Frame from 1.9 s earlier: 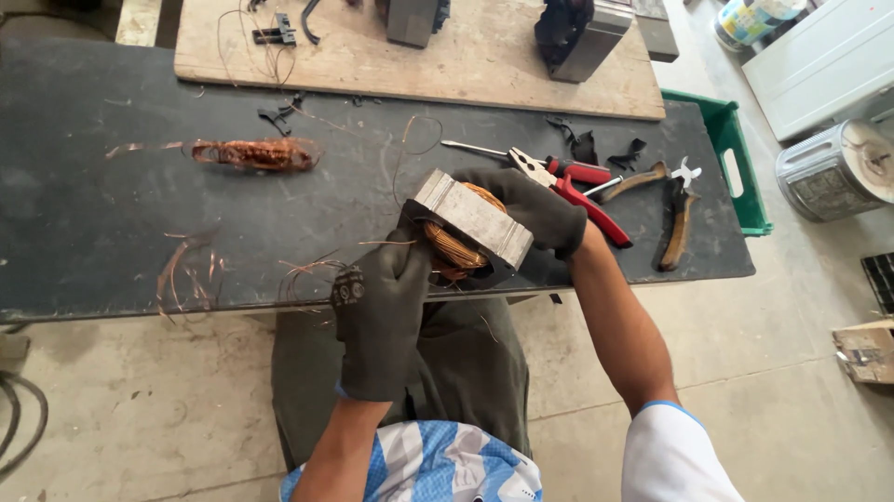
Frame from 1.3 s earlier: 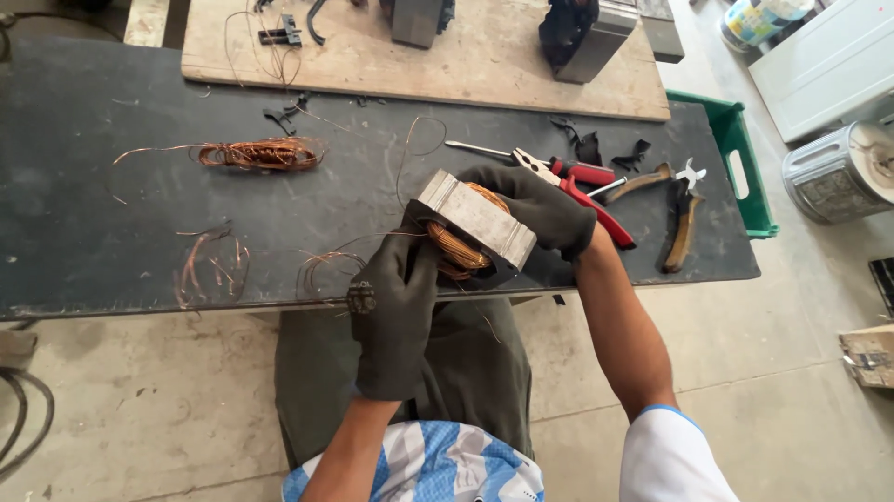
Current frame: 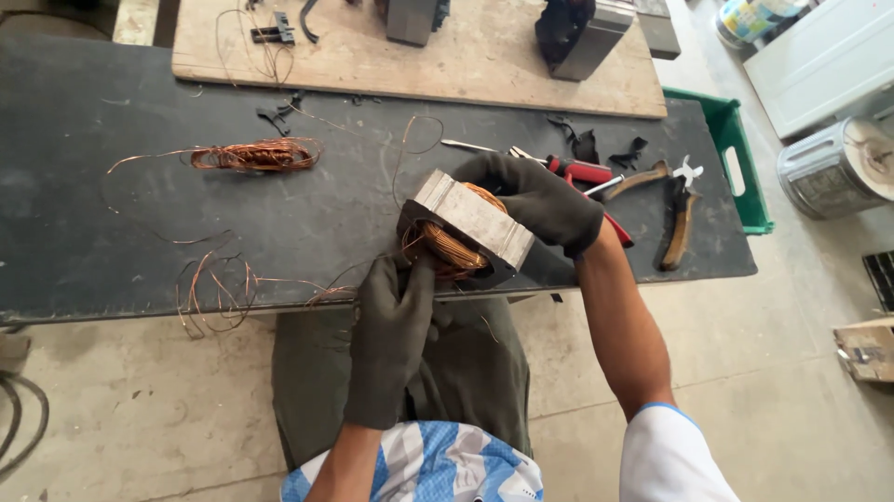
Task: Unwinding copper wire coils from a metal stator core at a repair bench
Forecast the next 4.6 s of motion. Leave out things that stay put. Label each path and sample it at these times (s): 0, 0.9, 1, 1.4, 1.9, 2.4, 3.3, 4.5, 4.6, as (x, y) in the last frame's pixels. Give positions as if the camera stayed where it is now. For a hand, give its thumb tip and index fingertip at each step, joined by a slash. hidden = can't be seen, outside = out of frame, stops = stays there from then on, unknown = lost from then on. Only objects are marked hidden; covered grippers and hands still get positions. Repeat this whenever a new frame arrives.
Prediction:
left hand: (415, 264)/(424, 271) (433, 276)/(432, 311) (444, 284)/(438, 314) (437, 281)/(443, 279) (428, 253)/(438, 255) (413, 278)/(411, 267) (429, 255)/(437, 260) (440, 275)/(448, 284) (433, 261)/(444, 270)
right hand: (465, 206)/(451, 186) (459, 208)/(462, 211) (455, 206)/(456, 209) (461, 204)/(461, 204) (465, 204)/(438, 196) (479, 207)/(473, 209) (469, 208)/(442, 178) (470, 199)/(453, 186) (471, 207)/(449, 198)

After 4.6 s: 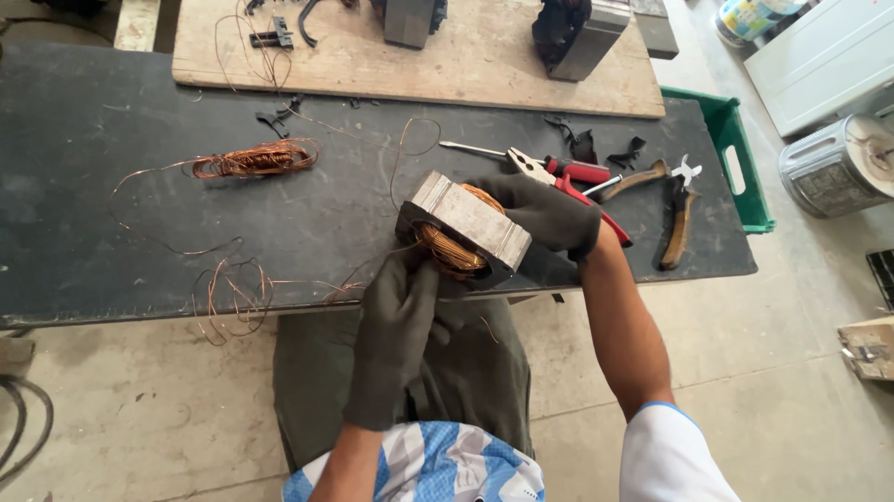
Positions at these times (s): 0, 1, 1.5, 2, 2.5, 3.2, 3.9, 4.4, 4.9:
loose curly copper wire strand: (265, 290) (264, 291) (264, 291) (273, 289) (267, 293) (272, 291) (207, 224) (218, 254) (259, 286)
left hand: (431, 262)/(442, 271) (425, 276)/(416, 237) (416, 265)/(417, 240) (458, 268)/(455, 252) (437, 263)/(444, 272) (387, 271)/(393, 273) (240, 196)/(244, 181) (275, 287)/(278, 304) (406, 243)/(399, 228)
right hand: (469, 208)/(447, 199) (463, 217)/(443, 213) (470, 219)/(441, 199) (468, 217)/(458, 209) (469, 221)/(457, 220) (470, 203)/(462, 200) (472, 198)/(453, 188) (463, 223)/(437, 198) (461, 210)/(444, 202)

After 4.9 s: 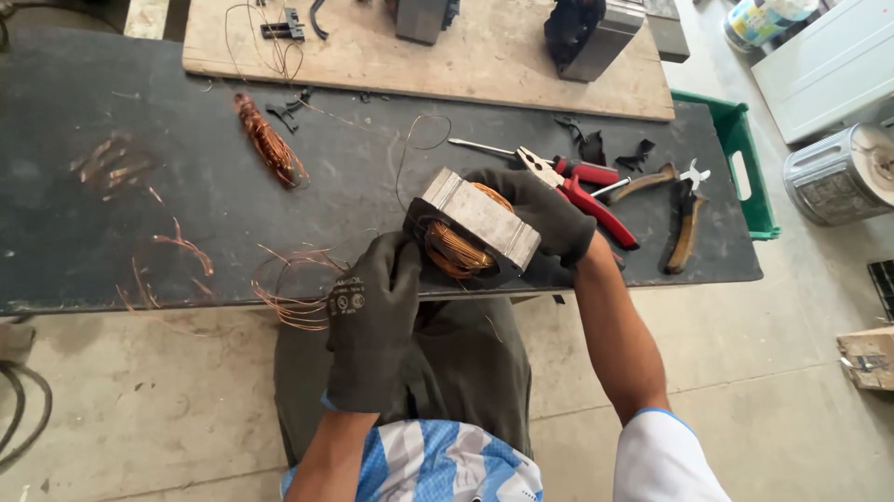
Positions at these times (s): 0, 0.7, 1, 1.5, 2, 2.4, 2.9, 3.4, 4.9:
loose curly copper wire strand: (265, 282) (242, 302) (246, 304) (258, 297) (266, 309) (264, 309) (262, 307) (263, 306) (271, 306)
left hand: (413, 242)/(406, 227) (403, 239)/(401, 239) (425, 237)/(415, 234) (404, 275)/(408, 258) (450, 285)/(451, 287) (435, 281)/(441, 289) (414, 263)/(427, 254) (412, 281)/(411, 271) (443, 291)/(443, 299)
right hand: (470, 210)/(453, 201) (462, 214)/(468, 220) (463, 211)/(457, 213) (476, 213)/(461, 204) (488, 212)/(483, 201) (471, 220)/(472, 225) (477, 210)/(461, 204) (487, 207)/(480, 202) (498, 229)/(492, 215)

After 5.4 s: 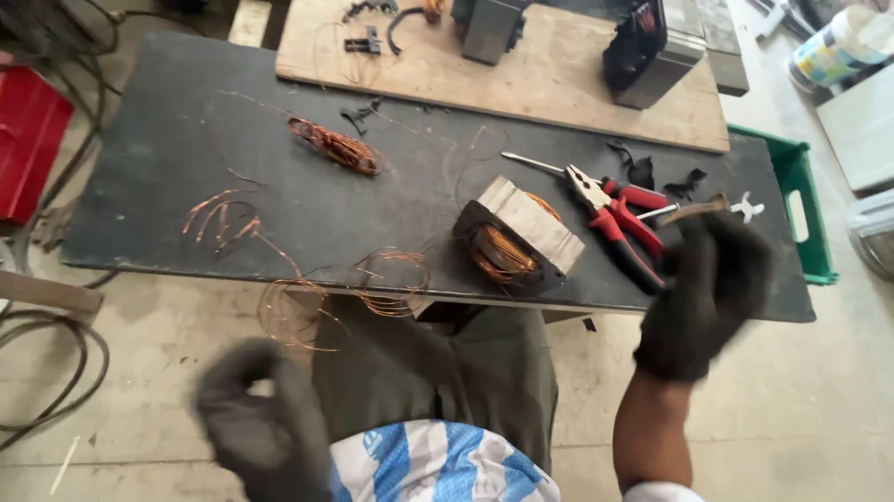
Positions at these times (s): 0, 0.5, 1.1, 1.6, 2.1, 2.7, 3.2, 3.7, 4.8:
wound copper wire bundle: (335, 145) (335, 145) (335, 145) (335, 145) (335, 145) (335, 145) (335, 145) (315, 292) (502, 421)
loose curly copper wire strand: (307, 286) (341, 322) (349, 303) (349, 325) (354, 344) (335, 368) (374, 366) (371, 372) (443, 373)
left hand: (276, 363)/(265, 346) (353, 358)/(358, 346) (324, 353)/(338, 358) (296, 305)/(266, 263) (327, 398)/(327, 382) (374, 433)/(359, 397) (308, 382)/(243, 346) (286, 338)/(282, 314) (466, 447)/(466, 437)
right hand: (697, 228)/(712, 225) (351, 387)/(327, 344) (384, 351)/(413, 366) (383, 358)/(374, 385) (351, 368)/(338, 388) (328, 402)/(308, 386) (392, 366)/(383, 374) (398, 462)/(414, 385) (528, 471)/(527, 446)

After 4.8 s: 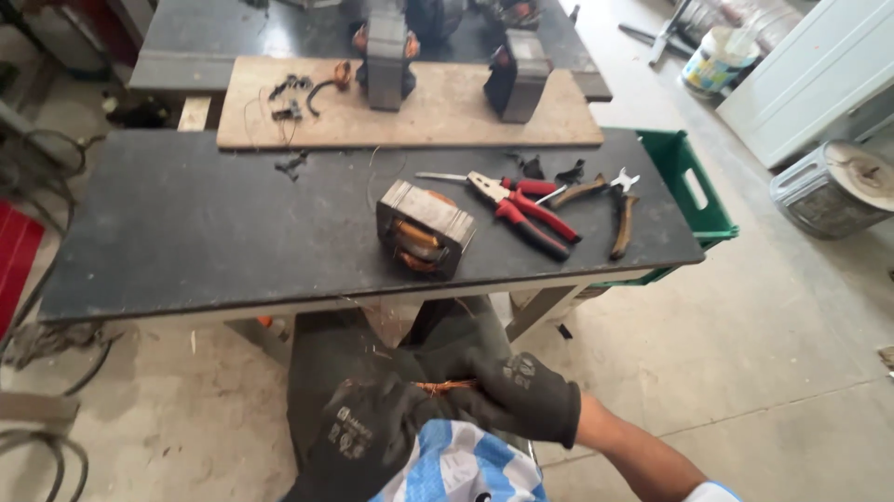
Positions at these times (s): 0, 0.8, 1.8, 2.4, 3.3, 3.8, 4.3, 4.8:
wound copper wire bundle: (444, 386) (473, 457) (445, 411) (426, 395) (419, 391) (425, 391) (425, 391) (423, 399)
loose curly copper wire strand: (377, 346) (429, 348) (412, 341) (393, 339) (380, 342) (388, 348) (377, 347) (367, 340)
left hand: (414, 413)/(414, 406) (460, 436)/(484, 434) (441, 405)/(459, 396) (436, 399)/(445, 392) (430, 391)/(441, 389) (430, 385)/(440, 391) (431, 390)/(440, 385) (436, 399)/(441, 410)
right hand: (452, 401)/(451, 385) (465, 439)/(509, 457) (479, 413)/(470, 460) (440, 417)/(413, 378) (448, 397)/(400, 373) (455, 406)/(418, 381) (451, 402)/(420, 396) (456, 413)/(431, 400)

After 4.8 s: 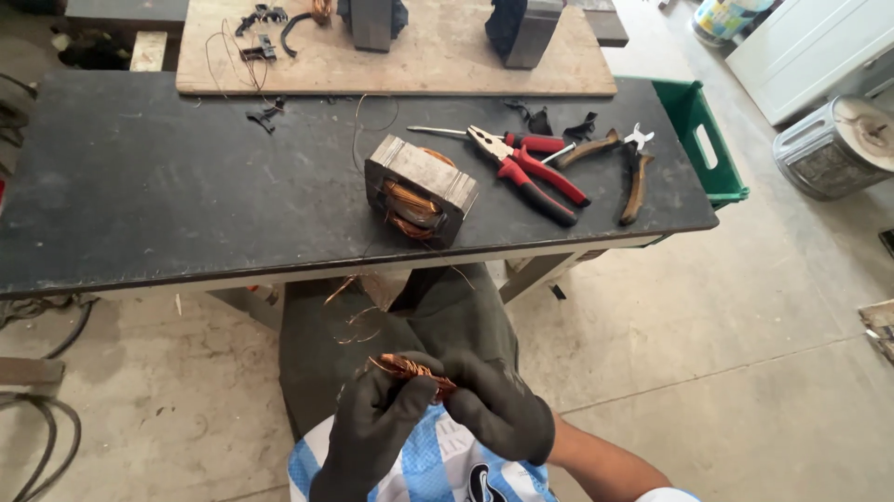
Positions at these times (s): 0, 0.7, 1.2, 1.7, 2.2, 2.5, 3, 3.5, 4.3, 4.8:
wound copper wire bundle: (416, 374) (422, 369) (491, 327) (780, 255) (602, 264) (479, 321) (469, 348) (459, 365) (439, 346) (430, 348)
loose curly copper wire strand: (355, 310) (356, 295) (412, 317) (412, 338) (329, 302) (319, 311) (333, 304) (332, 300) (325, 307) (324, 297)
left hand: (430, 374)/(435, 383) (439, 368)/(445, 373) (466, 408)/(437, 321) (271, 380)/(271, 375) (83, 416)/(92, 420) (374, 428)/(381, 360) (441, 363)/(458, 372) (451, 364)/(477, 352) (445, 354)/(456, 346) (447, 358)/(443, 365)
right hand: (452, 389)/(425, 372) (454, 365)/(484, 416) (508, 354)/(468, 338) (759, 284)/(718, 252) (600, 291)/(582, 271) (493, 356)/(495, 320) (501, 358)/(471, 355) (479, 367)/(497, 406) (470, 376)/(452, 368) (465, 387)/(438, 373)

